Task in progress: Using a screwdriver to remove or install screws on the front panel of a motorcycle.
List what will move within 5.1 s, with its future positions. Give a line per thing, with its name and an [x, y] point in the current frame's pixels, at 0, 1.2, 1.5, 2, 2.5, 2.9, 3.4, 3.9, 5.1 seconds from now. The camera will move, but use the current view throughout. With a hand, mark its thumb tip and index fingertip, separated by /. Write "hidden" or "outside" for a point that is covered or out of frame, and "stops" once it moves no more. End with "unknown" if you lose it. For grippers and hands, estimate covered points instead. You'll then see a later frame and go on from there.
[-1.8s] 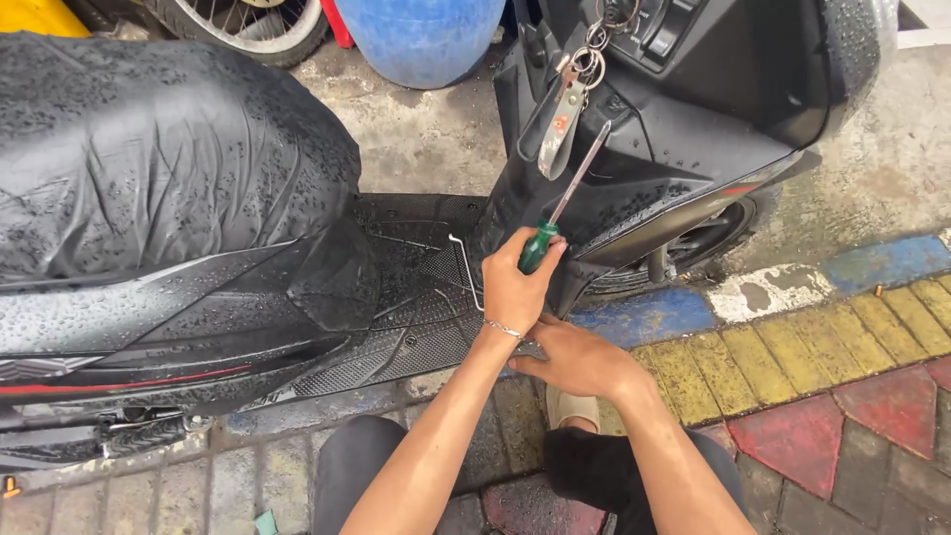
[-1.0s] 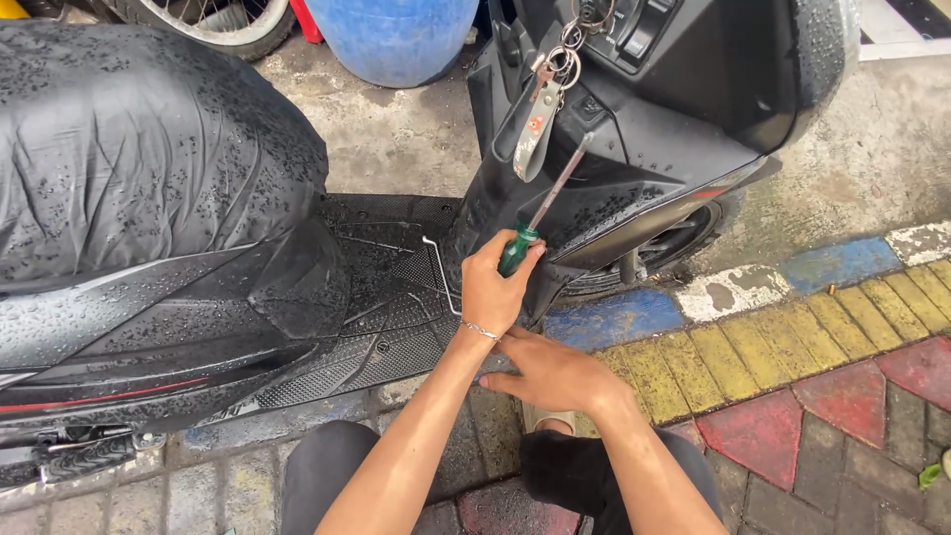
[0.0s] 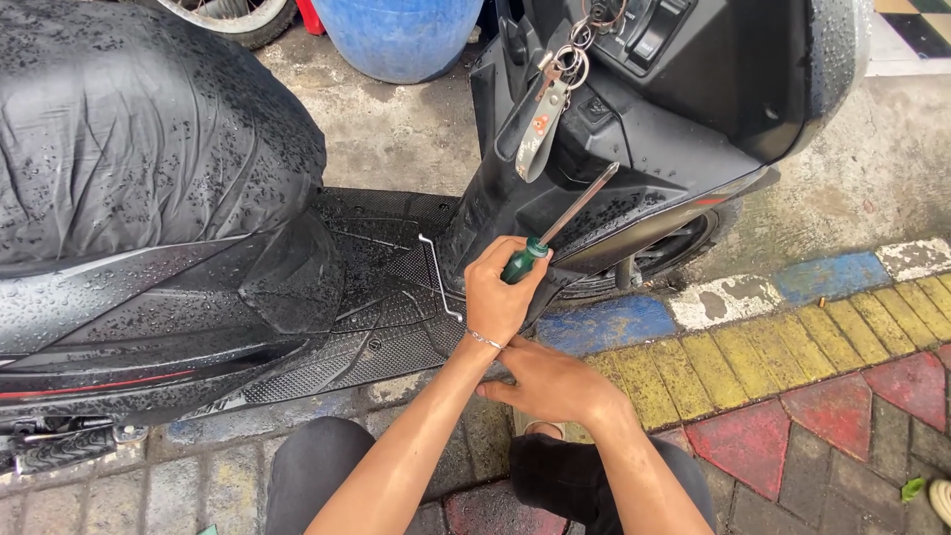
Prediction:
green-handled screwdriver: [551, 233] [539, 238] [520, 233] [410, 282] [437, 255] [447, 254] [448, 251] [448, 252] [453, 226]
left hand: [551, 249]/[541, 256] [541, 267]/[531, 261] [510, 266]/[501, 248] [397, 303]/[376, 280] [398, 264]/[388, 240] [406, 260]/[397, 239] [405, 255]/[394, 235] [410, 257]/[392, 229] [409, 216]/[399, 183]
right hand: [486, 388]/[484, 353] [485, 380]/[491, 352] [498, 342]/[496, 322] [519, 256]/[494, 238] [522, 256]/[508, 242] [534, 259]/[521, 246] [535, 257]/[519, 245] [534, 257]/[518, 243] [537, 248]/[519, 234]

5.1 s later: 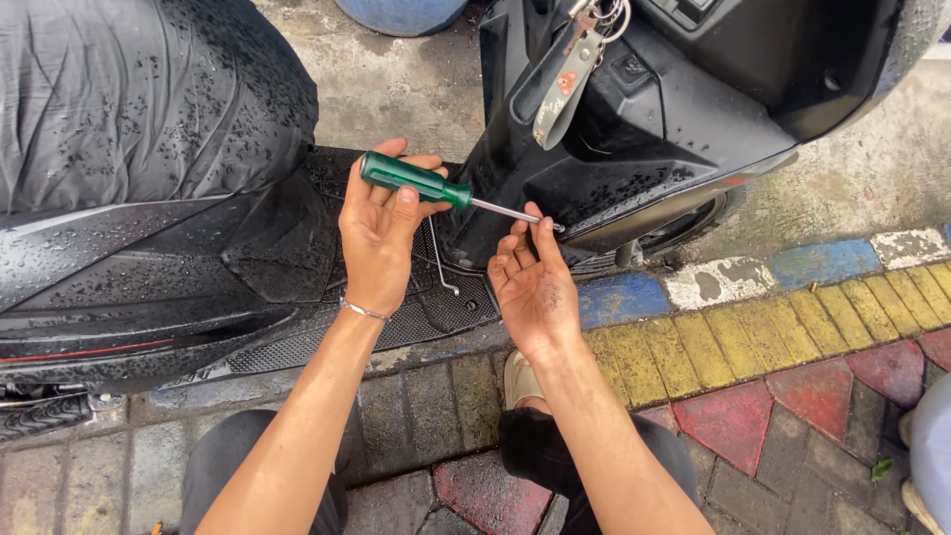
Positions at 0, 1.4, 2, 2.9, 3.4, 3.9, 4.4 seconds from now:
green-handled screwdriver: [459, 196] [458, 198] [457, 197] [455, 196] [474, 187] [480, 180] [479, 195]
left hand: [413, 182]/[403, 144] [410, 182]/[400, 141] [415, 184]/[390, 136] [414, 176]/[388, 134] [444, 177]/[400, 105] [455, 158]/[431, 119] [455, 172]/[422, 115]

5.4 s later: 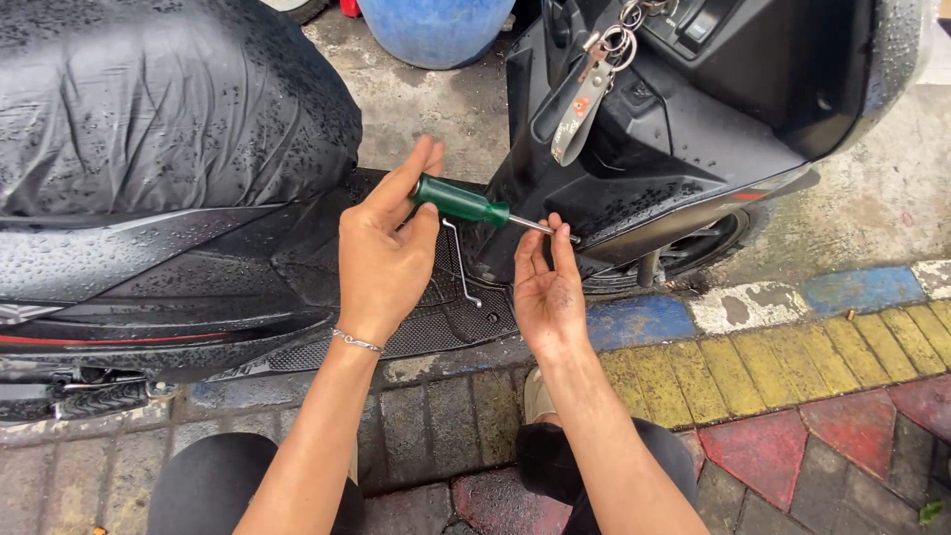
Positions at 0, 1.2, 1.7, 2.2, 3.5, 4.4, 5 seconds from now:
left hand: [432, 208]/[427, 138] [439, 199]/[444, 168] [445, 200]/[442, 149] [424, 214]/[442, 172] [431, 210]/[430, 170] [447, 198]/[437, 168] [477, 173]/[456, 175]

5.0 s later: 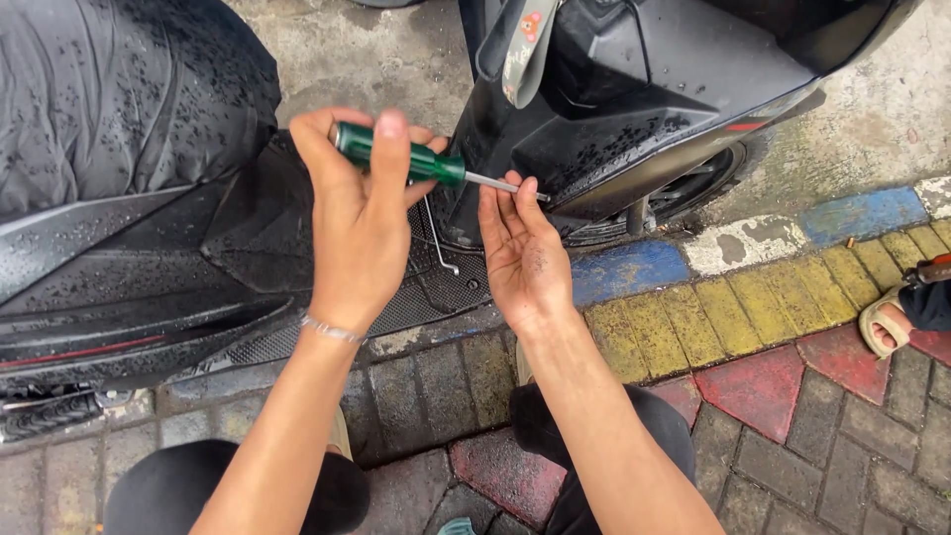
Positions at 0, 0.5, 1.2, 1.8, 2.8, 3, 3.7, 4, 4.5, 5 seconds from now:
green-handled screwdriver: [446, 169] [447, 161] [439, 159] [446, 163] [449, 157] [455, 155] [450, 152] [449, 153] [442, 164] [330, 168]
left hand: [387, 126]/[371, 131] [377, 91]/[370, 107] [382, 86]/[368, 103] [356, 63]/[378, 125] [388, 66]/[361, 116] [388, 67]/[384, 105] [327, 53]/[374, 119] [328, 50]/[377, 126] [386, 72]/[398, 133] [146, 69]/[198, 124]
right hand: [529, 188]/[509, 180] [524, 190]/[501, 192] [421, 266]/[408, 260] [450, 259]/[436, 264] [449, 256]/[442, 246] [454, 260]/[447, 247] [454, 255]/[449, 247] [445, 253]/[442, 243] [442, 253]/[435, 248] [486, 222]/[466, 226]

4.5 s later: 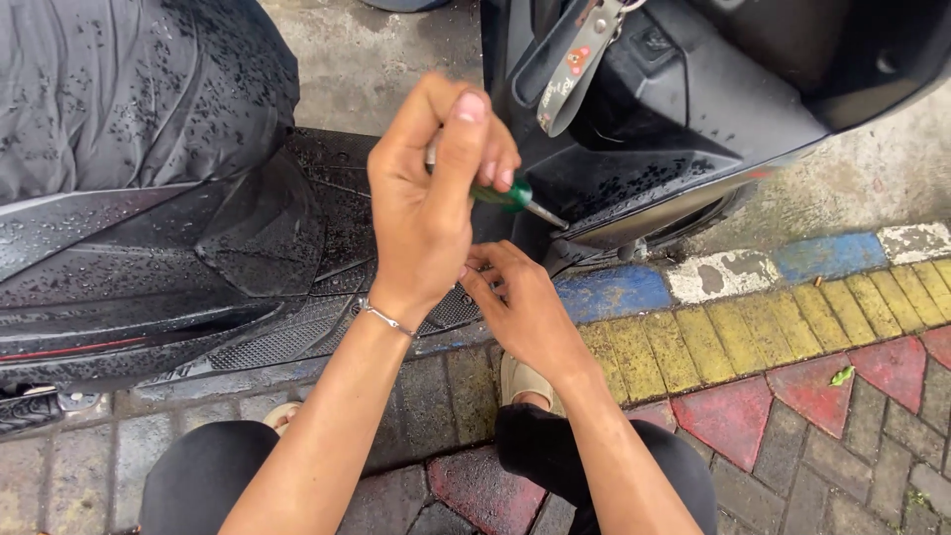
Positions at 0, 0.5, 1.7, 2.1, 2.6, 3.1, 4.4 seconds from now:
green-handled screwdriver: [510, 195] [390, 189] [299, 372] [358, 306] [362, 288] [387, 298] [408, 302]
left hand: [468, 99]/[464, 159] [219, 74]/[262, 134] [404, 315]/[395, 321] [414, 262]/[411, 249] [403, 252]/[414, 252] [451, 279]/[453, 272] [467, 278]/[470, 262]
right hand: [463, 271]/[454, 265] [511, 244]/[487, 246] [492, 291]/[552, 224] [462, 365]/[466, 316] [481, 337]/[485, 295] [506, 318]/[507, 281] [497, 335]/[494, 296]

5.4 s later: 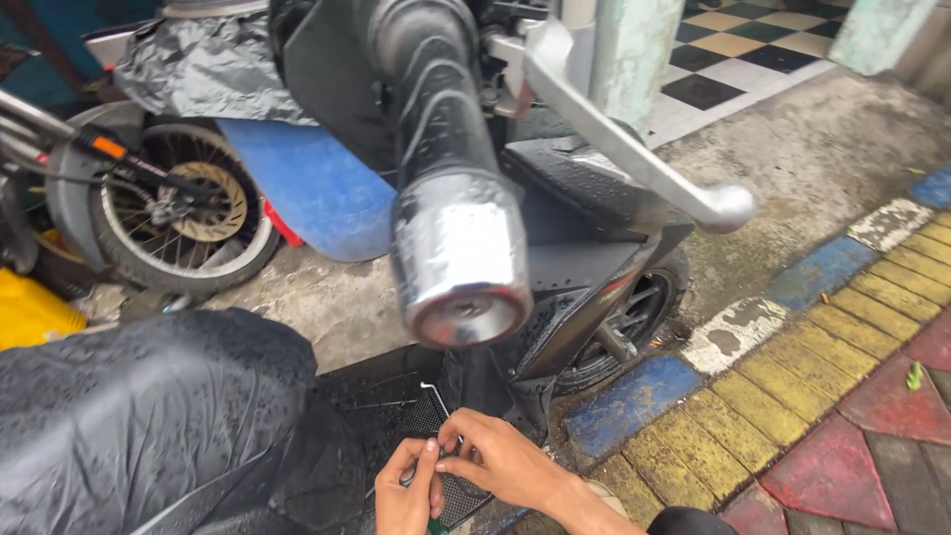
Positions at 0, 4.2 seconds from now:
small dark screw: [444, 450] [596, 232]
left hand: [435, 439]/[446, 463] outside
right hand: [439, 464]/[449, 451] [589, 241]/[588, 238]

